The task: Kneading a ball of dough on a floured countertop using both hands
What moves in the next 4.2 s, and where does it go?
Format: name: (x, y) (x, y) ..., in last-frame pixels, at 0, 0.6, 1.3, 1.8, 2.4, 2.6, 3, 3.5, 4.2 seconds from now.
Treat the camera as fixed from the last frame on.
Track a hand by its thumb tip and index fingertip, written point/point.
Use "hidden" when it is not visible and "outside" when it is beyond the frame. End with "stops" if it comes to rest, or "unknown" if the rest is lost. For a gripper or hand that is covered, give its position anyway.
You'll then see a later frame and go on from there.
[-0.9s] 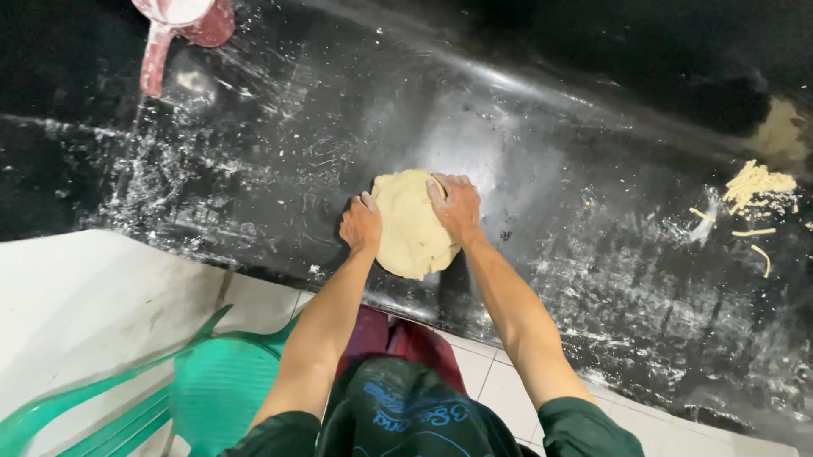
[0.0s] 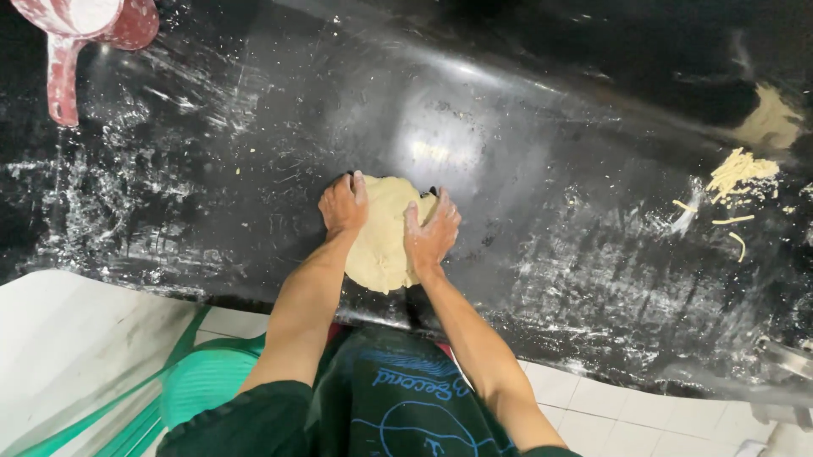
left hand: (358, 174)/(354, 188) (338, 212)/(337, 216) (363, 196)/(356, 198) (343, 214)/(342, 220) (383, 187)/(374, 195) (386, 188)/(377, 196) (385, 185)/(375, 193) (382, 205)/(367, 180) (385, 187)/(382, 186)
right hand: (410, 207)/(441, 190) (393, 194)/(436, 187) (394, 186)/(405, 199) (428, 198)/(442, 187) (429, 206)/(431, 205) (430, 201)/(428, 208) (435, 198)/(430, 214) (432, 225)/(450, 214) (445, 212)/(444, 210)

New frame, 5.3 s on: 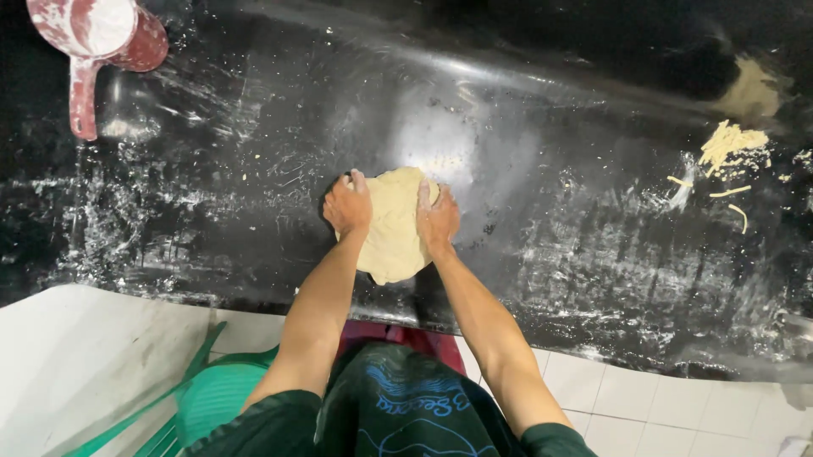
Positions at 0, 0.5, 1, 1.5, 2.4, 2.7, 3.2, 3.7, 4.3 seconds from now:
left hand: (355, 171)/(355, 181) (361, 171)/(357, 183) (344, 191)/(340, 189) (397, 170)/(381, 179) (391, 145)/(382, 167) (343, 178)/(345, 192) (348, 193)/(348, 203) (399, 171)/(393, 156) (402, 147)/(397, 152)
right hand: (424, 182)/(436, 189) (425, 181)/(430, 187) (444, 192)/(452, 184) (444, 200)/(442, 206) (435, 202)/(440, 203) (407, 184)/(415, 176) (401, 177)/(409, 173) (408, 166)/(411, 164) (433, 158)/(419, 154)

